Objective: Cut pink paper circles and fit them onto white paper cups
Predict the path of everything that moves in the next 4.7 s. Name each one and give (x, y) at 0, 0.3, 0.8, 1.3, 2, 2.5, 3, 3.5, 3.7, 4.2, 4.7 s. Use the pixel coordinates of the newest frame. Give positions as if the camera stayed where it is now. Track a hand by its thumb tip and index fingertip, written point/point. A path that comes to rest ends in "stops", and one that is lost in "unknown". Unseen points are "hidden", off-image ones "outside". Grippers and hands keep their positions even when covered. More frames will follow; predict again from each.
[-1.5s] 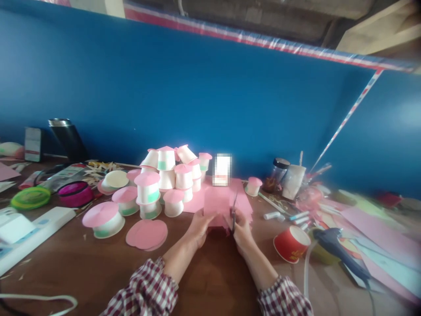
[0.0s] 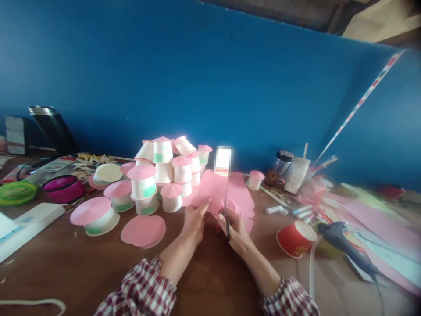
left hand: (213, 198)/(211, 197) (215, 200)/(213, 200) (215, 201)/(213, 201) (214, 200)/(212, 200) (216, 201)/(215, 203) (216, 201)/(215, 201) (215, 200)/(215, 206) (216, 202)/(216, 207) (217, 202)/(217, 208) (216, 202)/(215, 209) (217, 200)/(214, 203)
right hand: (217, 216)/(216, 219) (216, 217)/(220, 224) (216, 216)/(220, 224) (216, 218)/(217, 220) (216, 218)/(220, 223) (217, 217)/(220, 222) (217, 217)/(220, 223) (218, 216)/(222, 223) (219, 215)/(223, 224) (218, 216)/(223, 224) (217, 217)/(220, 223)

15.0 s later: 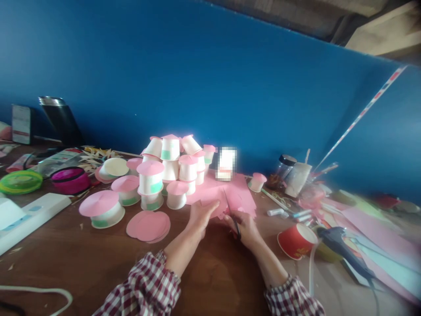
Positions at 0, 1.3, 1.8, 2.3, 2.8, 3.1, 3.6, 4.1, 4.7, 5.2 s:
left hand: (221, 199)/(216, 199) (223, 200)/(219, 206) (224, 200)/(223, 214) (222, 201)/(219, 205) (221, 202)/(219, 204) (221, 202)/(219, 205) (222, 202)/(219, 204) (226, 205)/(223, 210) (221, 200)/(218, 201) (223, 202)/(220, 207)
right hand: (223, 217)/(227, 224) (220, 212)/(223, 223) (218, 212)/(220, 223) (216, 214)/(216, 219) (217, 214)/(217, 219) (217, 215)/(218, 219) (218, 215)/(219, 220) (221, 213)/(222, 219) (230, 206)/(230, 214) (222, 213)/(222, 219)

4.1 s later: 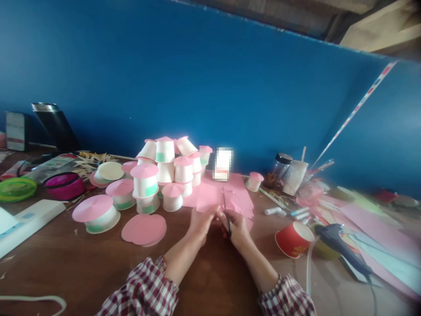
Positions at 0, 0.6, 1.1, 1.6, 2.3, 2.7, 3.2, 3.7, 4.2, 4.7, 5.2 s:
left hand: (222, 206)/(219, 211) (217, 201)/(214, 202) (218, 203)/(216, 208) (221, 205)/(219, 209) (221, 205)/(219, 210) (221, 206)/(219, 211) (220, 204)/(217, 210) (220, 206)/(219, 209) (219, 206)/(218, 207) (217, 204)/(215, 208) (222, 205)/(219, 211)
right hand: (217, 214)/(218, 220) (226, 207)/(227, 215) (218, 214)/(218, 220) (217, 215)/(218, 220) (217, 214)/(218, 220) (217, 215)/(221, 222) (216, 217)/(220, 223) (216, 217)/(219, 222) (217, 217)/(220, 223) (216, 217)/(221, 225) (216, 217)/(218, 222)

